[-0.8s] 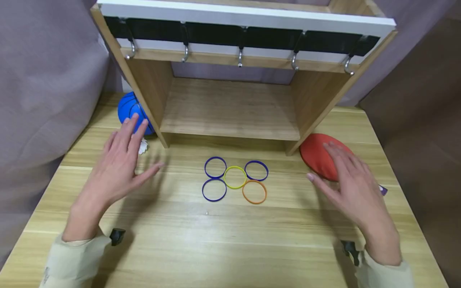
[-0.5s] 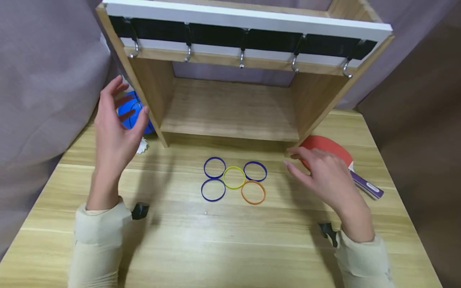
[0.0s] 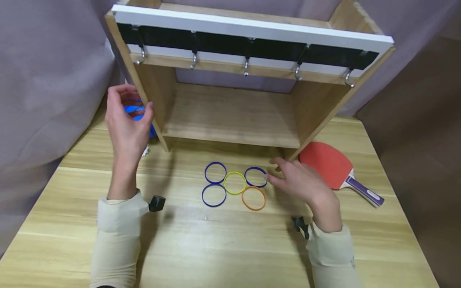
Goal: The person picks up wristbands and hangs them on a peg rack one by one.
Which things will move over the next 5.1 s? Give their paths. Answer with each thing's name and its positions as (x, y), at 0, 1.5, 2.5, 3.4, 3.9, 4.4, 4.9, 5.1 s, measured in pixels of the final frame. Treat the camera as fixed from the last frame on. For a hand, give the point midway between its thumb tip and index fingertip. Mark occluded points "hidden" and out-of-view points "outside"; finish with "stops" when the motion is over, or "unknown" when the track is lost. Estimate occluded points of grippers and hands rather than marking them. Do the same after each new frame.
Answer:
blue silicone wristband: (256, 177) (255, 177) (256, 178) (145, 71) (143, 75) stops
right hand: (276, 170) (268, 171) (269, 175) (184, 90) (181, 88) (189, 93) (252, 171) (264, 187)

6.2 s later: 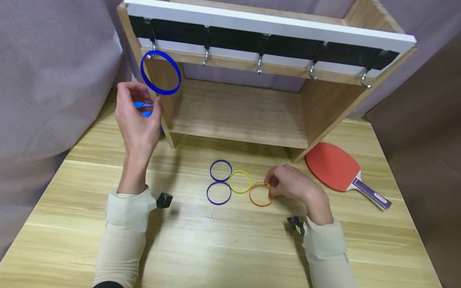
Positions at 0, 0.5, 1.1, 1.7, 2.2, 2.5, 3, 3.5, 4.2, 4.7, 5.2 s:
orange silicone wristband: (261, 194) (261, 197) (197, 94) (211, 75) (207, 76) stops
yellow silicone wristband: (240, 182) (240, 182) (240, 182) (240, 182) (240, 182) (240, 182) (245, 183) (251, 182) (242, 157) (262, 75) (257, 81)
right hand: (277, 187) (272, 190) (228, 102) (238, 88) (248, 126) (259, 172) (261, 178) (264, 173) (262, 153) (285, 90) (282, 95)

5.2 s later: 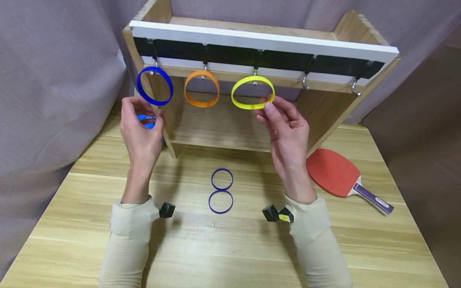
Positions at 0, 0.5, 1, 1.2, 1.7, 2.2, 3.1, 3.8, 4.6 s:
blue silicone wristband: (222, 179) (222, 179) (222, 179) (222, 179) (223, 179) (222, 178) (286, 109) (301, 100) (299, 101)
right hand: (277, 104) (274, 106) (256, 139) (241, 169) (240, 176) (240, 174) (301, 123) (316, 115) (272, 133)

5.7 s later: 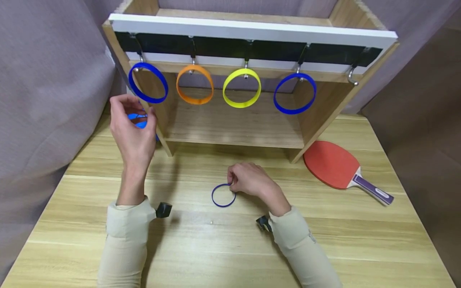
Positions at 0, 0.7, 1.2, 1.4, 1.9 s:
blue silicone wristband: (223, 195) (226, 193) (290, 123) (356, 90) (347, 94)
right hand: (238, 186) (232, 185) (321, 117) (386, 91) (379, 97)

